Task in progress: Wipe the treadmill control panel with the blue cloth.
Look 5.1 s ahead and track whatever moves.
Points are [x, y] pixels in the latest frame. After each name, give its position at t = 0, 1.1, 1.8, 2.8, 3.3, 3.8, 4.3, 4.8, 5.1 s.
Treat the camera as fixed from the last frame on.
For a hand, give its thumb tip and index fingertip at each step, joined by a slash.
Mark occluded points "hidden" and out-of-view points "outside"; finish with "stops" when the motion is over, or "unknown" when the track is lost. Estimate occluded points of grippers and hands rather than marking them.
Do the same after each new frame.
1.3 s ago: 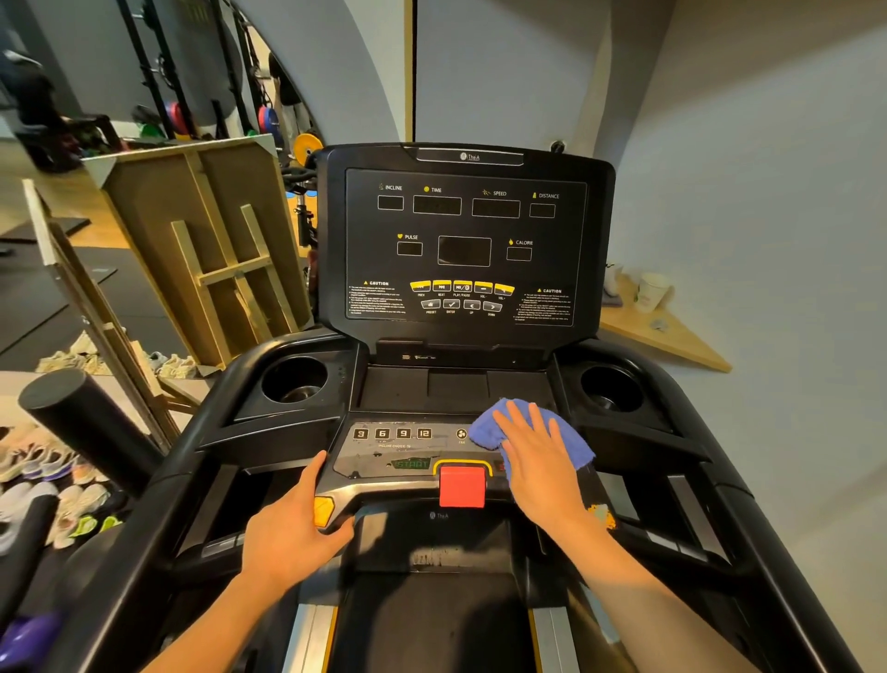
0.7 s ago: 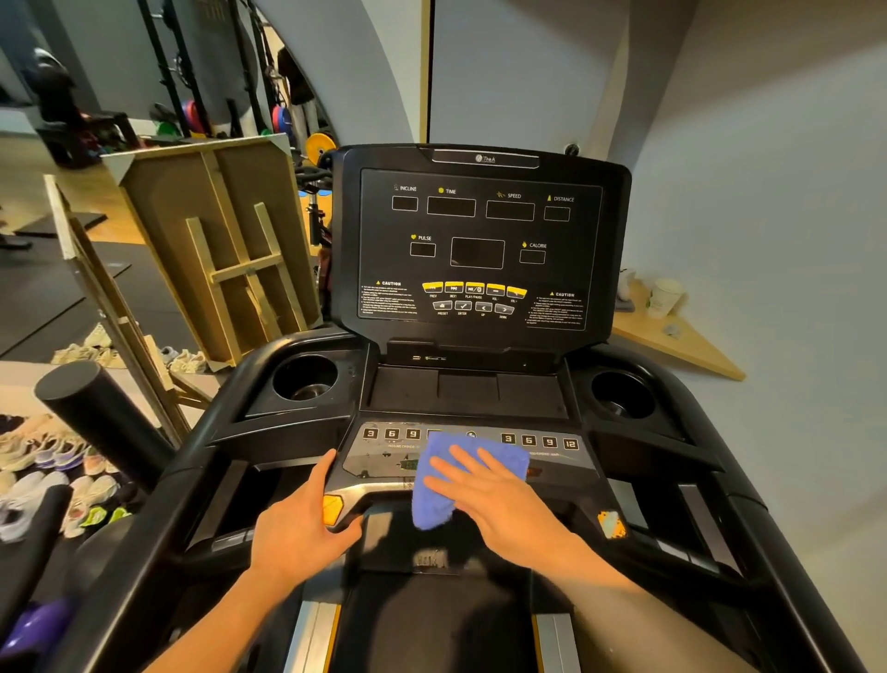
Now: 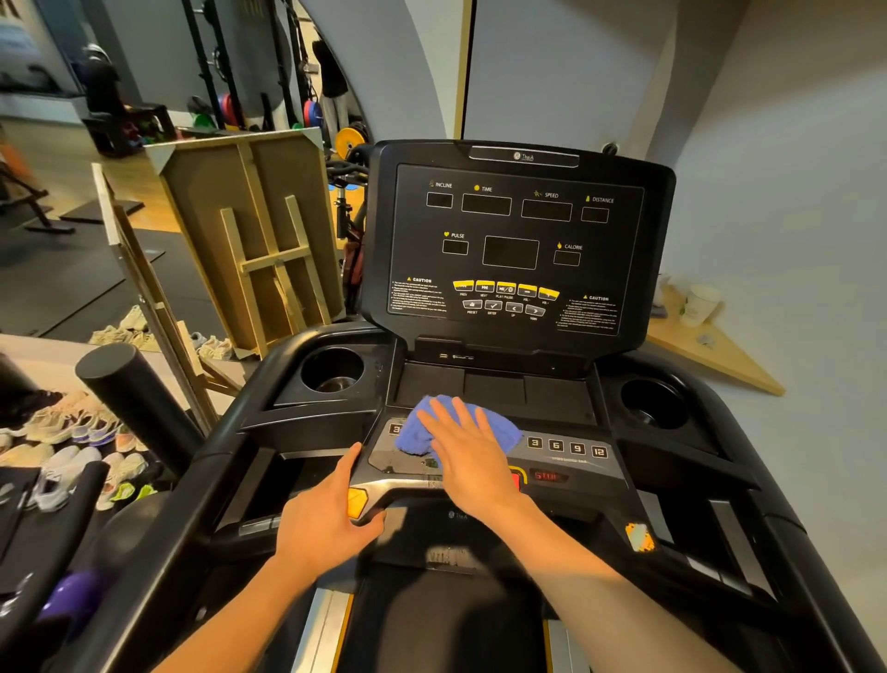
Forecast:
blue cloth: [457, 429] [419, 432] [397, 484] [606, 493] [529, 441] [398, 437] [397, 473] [495, 485] [513, 485]
left hand: [386, 508]/[352, 441] [387, 509]/[359, 453] [387, 515]/[357, 463] [382, 514]/[350, 455] [384, 515]/[353, 454] [386, 516]/[368, 485] [381, 518]/[369, 477] [384, 513]/[356, 454] [388, 518]/[354, 447]
right hand: [442, 450]/[425, 404] [398, 463]/[380, 416] [411, 514]/[356, 491] [614, 523]/[612, 471] [480, 434]/[500, 401] [361, 467]/[363, 424] [420, 504]/[357, 478] [525, 513]/[458, 484] [517, 521]/[478, 477]

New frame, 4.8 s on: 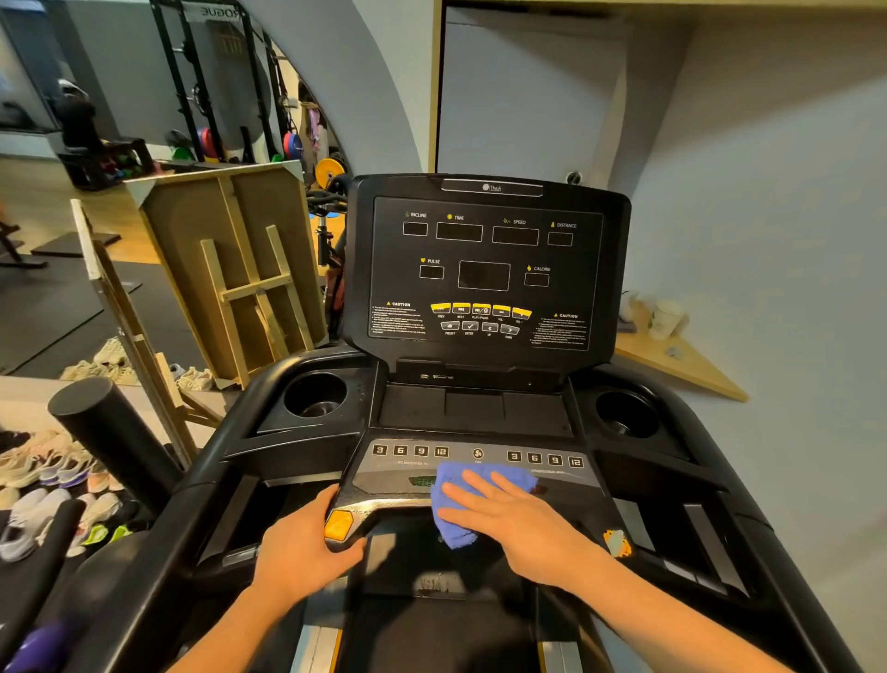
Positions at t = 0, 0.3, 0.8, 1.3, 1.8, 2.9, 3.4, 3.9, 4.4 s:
blue cloth: [477, 500] [494, 498] [498, 507] [493, 513] [500, 498] [478, 395] [482, 400] [478, 406] [475, 402]
left hand: [369, 534]/[339, 476] [373, 538]/[337, 470] [486, 507]/[466, 469] [472, 497]/[461, 490] [479, 467]/[475, 462] [455, 378]/[445, 372] [464, 415]/[466, 405] [460, 409]/[469, 399] [458, 414]/[474, 410]
right hand: [507, 526]/[440, 501] [500, 534]/[459, 492] [513, 506]/[512, 458] [509, 506]/[518, 497] [515, 484]/[522, 486] [489, 384]/[489, 375] [501, 407]/[494, 403] [504, 415]/[491, 404] [505, 426]/[493, 424]

